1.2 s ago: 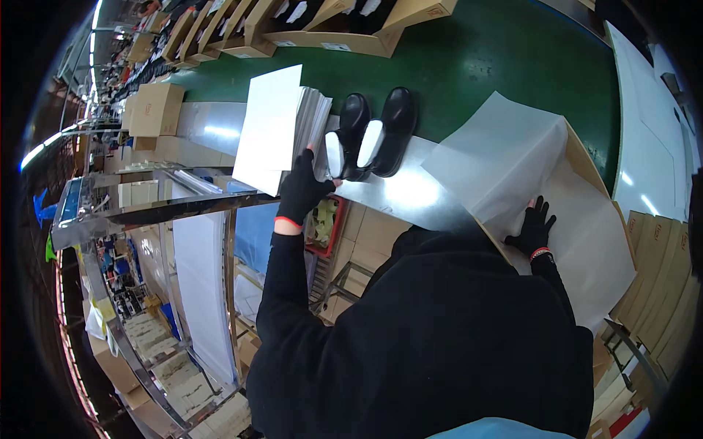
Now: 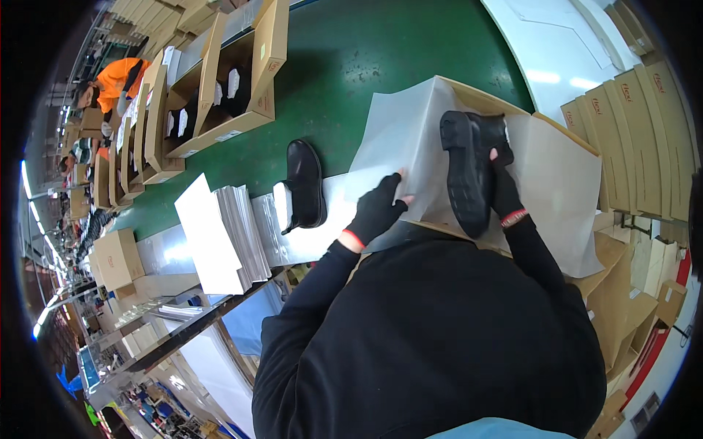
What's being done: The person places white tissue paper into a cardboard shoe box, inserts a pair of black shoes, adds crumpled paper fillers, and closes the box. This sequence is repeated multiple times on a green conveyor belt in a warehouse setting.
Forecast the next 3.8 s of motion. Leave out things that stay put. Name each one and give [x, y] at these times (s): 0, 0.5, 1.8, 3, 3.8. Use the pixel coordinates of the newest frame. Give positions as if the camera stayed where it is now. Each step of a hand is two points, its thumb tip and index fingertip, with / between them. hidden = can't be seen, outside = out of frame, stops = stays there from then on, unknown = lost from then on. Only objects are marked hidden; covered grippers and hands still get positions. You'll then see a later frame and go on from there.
black ankle boot: [470, 165] [443, 145] [446, 157] [446, 157] [445, 146]
translucent white tissue paper: [437, 170] [496, 182] [509, 187] stops
left hand: [406, 198]/[398, 170] [408, 220]/[408, 190] [514, 270]/[516, 262] [501, 263]/[504, 222] [439, 223]/[444, 204]
right hand: [495, 153]/[475, 154] [462, 137]/[450, 136] [555, 281]/[559, 276] [573, 260]/[574, 245] [436, 156]/[440, 130]

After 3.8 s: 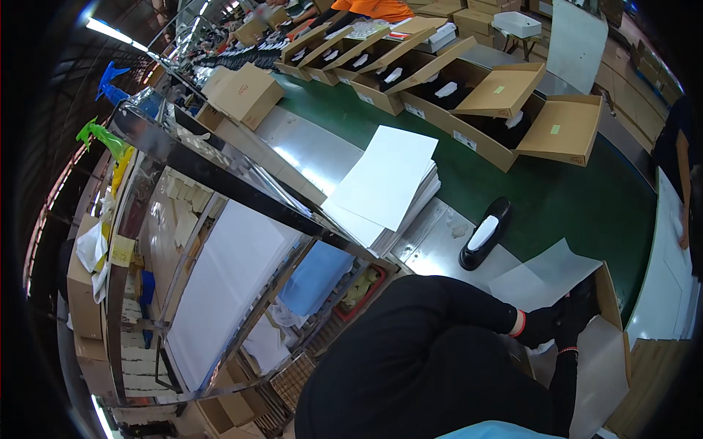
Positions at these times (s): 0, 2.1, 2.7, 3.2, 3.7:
translucent white tissue paper: [547, 288] [568, 322] [566, 314] stops
white paper sheet: [386, 176] [386, 176] [385, 181] [375, 141] [523, 193]
left hand: [533, 344]/[545, 335] [508, 242]/[515, 246] [360, 183]/[340, 180] [336, 142]/[348, 142] [477, 192]/[461, 158]
right hand: [561, 300]/[576, 286] [558, 362]/[588, 337] [546, 345]/[575, 311] [548, 353]/[577, 325] [562, 364]/[591, 346]

